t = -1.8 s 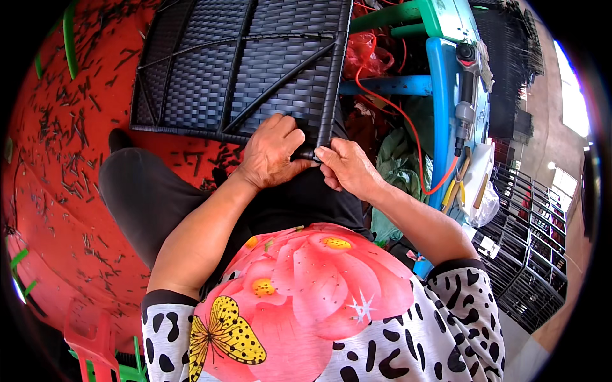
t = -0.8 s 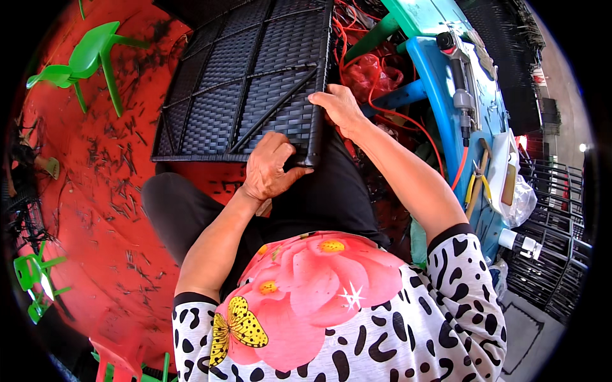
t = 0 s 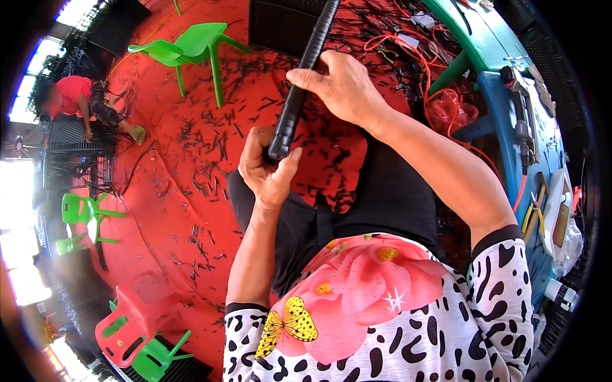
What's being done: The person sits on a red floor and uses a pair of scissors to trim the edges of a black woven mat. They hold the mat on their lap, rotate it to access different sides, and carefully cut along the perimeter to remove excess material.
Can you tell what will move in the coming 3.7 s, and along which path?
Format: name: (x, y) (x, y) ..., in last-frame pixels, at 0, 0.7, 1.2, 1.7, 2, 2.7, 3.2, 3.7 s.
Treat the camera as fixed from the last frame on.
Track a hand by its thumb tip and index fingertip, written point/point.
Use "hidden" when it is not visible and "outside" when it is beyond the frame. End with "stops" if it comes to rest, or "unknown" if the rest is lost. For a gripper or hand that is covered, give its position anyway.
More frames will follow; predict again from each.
black woven wicker panel: (308, 62) (270, 55) (252, 71) (237, 84) (238, 85) (239, 100) stops
left hand: (299, 148)/(275, 146) (262, 148)/(248, 139) (238, 144)/(226, 132) (181, 138)/(186, 129) (178, 130)/(182, 123) (197, 137)/(173, 134) (195, 138)/(165, 133) (178, 139)/(164, 142)
right hand: (287, 79)/(318, 84) (238, 152)/(230, 117) (200, 156)/(212, 124) (178, 125)/(183, 119) (175, 126)/(178, 119) (352, 153)/(351, 142) (346, 168)/(348, 156) (353, 172)/(356, 159)

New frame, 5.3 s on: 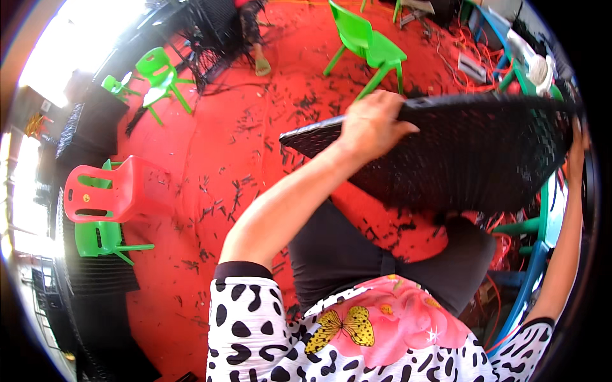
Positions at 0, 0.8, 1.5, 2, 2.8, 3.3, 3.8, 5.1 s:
black woven wicker panel: (449, 153) (455, 180) (442, 173) (447, 171) (454, 162) (433, 165) (425, 165) (420, 169)
left hand: (413, 129)/(399, 104) (457, 165)/(464, 138) (387, 167)/(391, 143) (384, 154)/(393, 149) (375, 131)/(387, 145) (366, 147)/(381, 136) (379, 153)/(374, 145) (371, 149)/(372, 145)
right hand: (571, 131)/(574, 117) (517, 179)/(528, 154) (513, 180)/(522, 167) (512, 185)/(521, 167) (385, 159)/(402, 134) (391, 152)/(404, 137) stops

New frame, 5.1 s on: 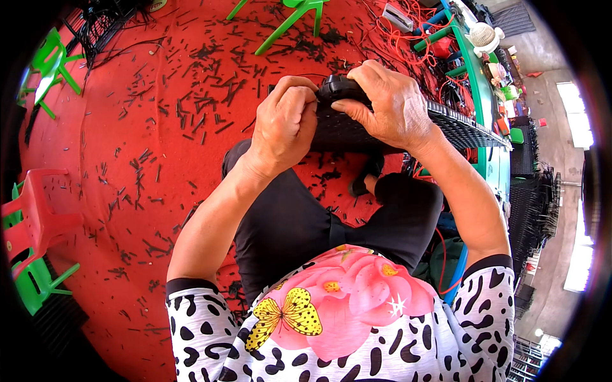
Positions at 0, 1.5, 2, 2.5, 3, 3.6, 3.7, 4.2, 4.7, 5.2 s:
black woven wicker panel: (382, 129) (373, 127) (373, 127) (372, 127) (371, 127) (367, 129) (366, 127) (369, 131) (399, 130) (381, 120)
left hand: (309, 102)/(313, 97) (298, 117)/(304, 112) (318, 108)/(316, 108) (309, 96)/(309, 97) (309, 106)/(309, 97) (289, 100)/(297, 101) (284, 100)/(295, 102) (316, 143)/(316, 145) (322, 165)/(320, 164) (316, 109)/(310, 76)
right hand: (335, 105)/(359, 83) (333, 103)/(352, 78) (334, 105)/(356, 82) (332, 106)/(357, 83) (331, 106)/(358, 82) (331, 106)/(358, 82) (331, 105)/(358, 82) (334, 104)/(355, 78) (335, 108)/(358, 80) (342, 117)/(353, 79)

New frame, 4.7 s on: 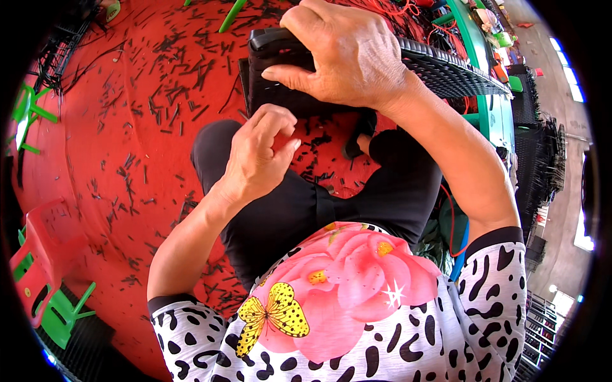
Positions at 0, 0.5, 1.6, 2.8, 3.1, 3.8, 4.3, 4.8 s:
black woven wicker panel: (368, 81) (341, 72) (344, 69) (386, 80) (388, 86) (394, 90) (392, 97) (385, 90)
left hand: (289, 138)/(284, 138) (259, 76)/(244, 41) (269, 41)/(286, 53) (263, 65)/(285, 64) (274, 71)/(290, 71) (289, 82)/(291, 82) (249, 48)/(296, 83) (277, 69)/(291, 71)
right hand: (276, 70)/(300, 28) (288, 79)/(293, 29) outside/(296, 18) (365, 65)/(367, 43) (365, 72)/(368, 53) (357, 87)/(366, 75) (363, 97)/(373, 81) (357, 89)/(369, 66)

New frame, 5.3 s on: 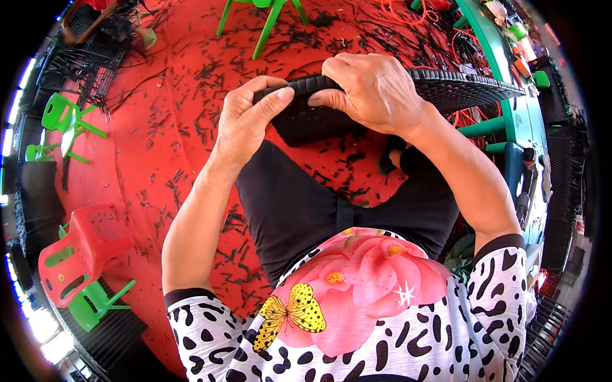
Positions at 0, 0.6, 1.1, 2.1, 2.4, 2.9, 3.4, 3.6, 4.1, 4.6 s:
black woven wicker panel: (368, 103) (364, 102) (367, 106) (400, 95) (409, 87) (404, 100) (443, 101) (444, 100) (447, 98) (433, 94)
left hand: (282, 87)/(290, 89) (279, 95)/(277, 74) (286, 83)/(271, 74) (262, 83)/(257, 71) (260, 84)/(263, 67) (258, 81)/(251, 71) (233, 86)/(226, 81) (233, 86)/(227, 79) (237, 88)/(230, 79) (258, 87)/(246, 79)
right hand: (314, 102)/(339, 78) (320, 83)/(329, 63) (318, 89)/(329, 56) (280, 92)/(302, 68) (277, 91)/(294, 70) (474, 83)/(477, 80) (518, 85)/(514, 87) (514, 79)/(514, 82) (518, 89)/(512, 89) (490, 102)/(480, 106)

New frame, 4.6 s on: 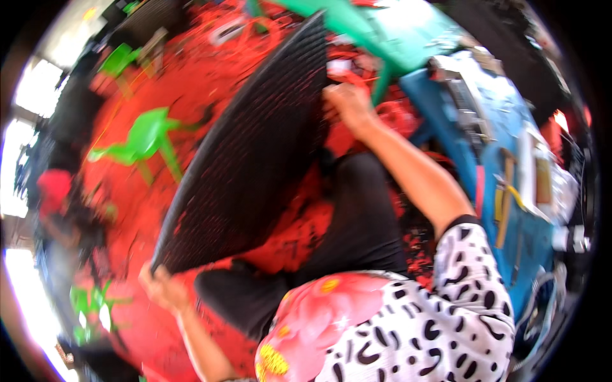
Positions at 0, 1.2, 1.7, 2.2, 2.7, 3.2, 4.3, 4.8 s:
black woven wicker panel: (253, 162) (263, 183) (288, 158) (254, 141) (225, 134) (191, 258) (225, 280) (202, 249)
left hand: (158, 264)/(152, 261) (196, 270)/(190, 267) (215, 291)/(206, 286) (166, 328)/(172, 313) (231, 272)/(230, 266) (177, 290)/(122, 262) (197, 273)/(174, 262) (176, 280)/(155, 269)
right hand: (329, 87)/(328, 98) (261, 152)/(268, 159) (367, 24)/(363, 30) outside outside/(146, 4) (112, 269)/(117, 249) (157, 294)/(148, 286) (212, 223)/(190, 204)

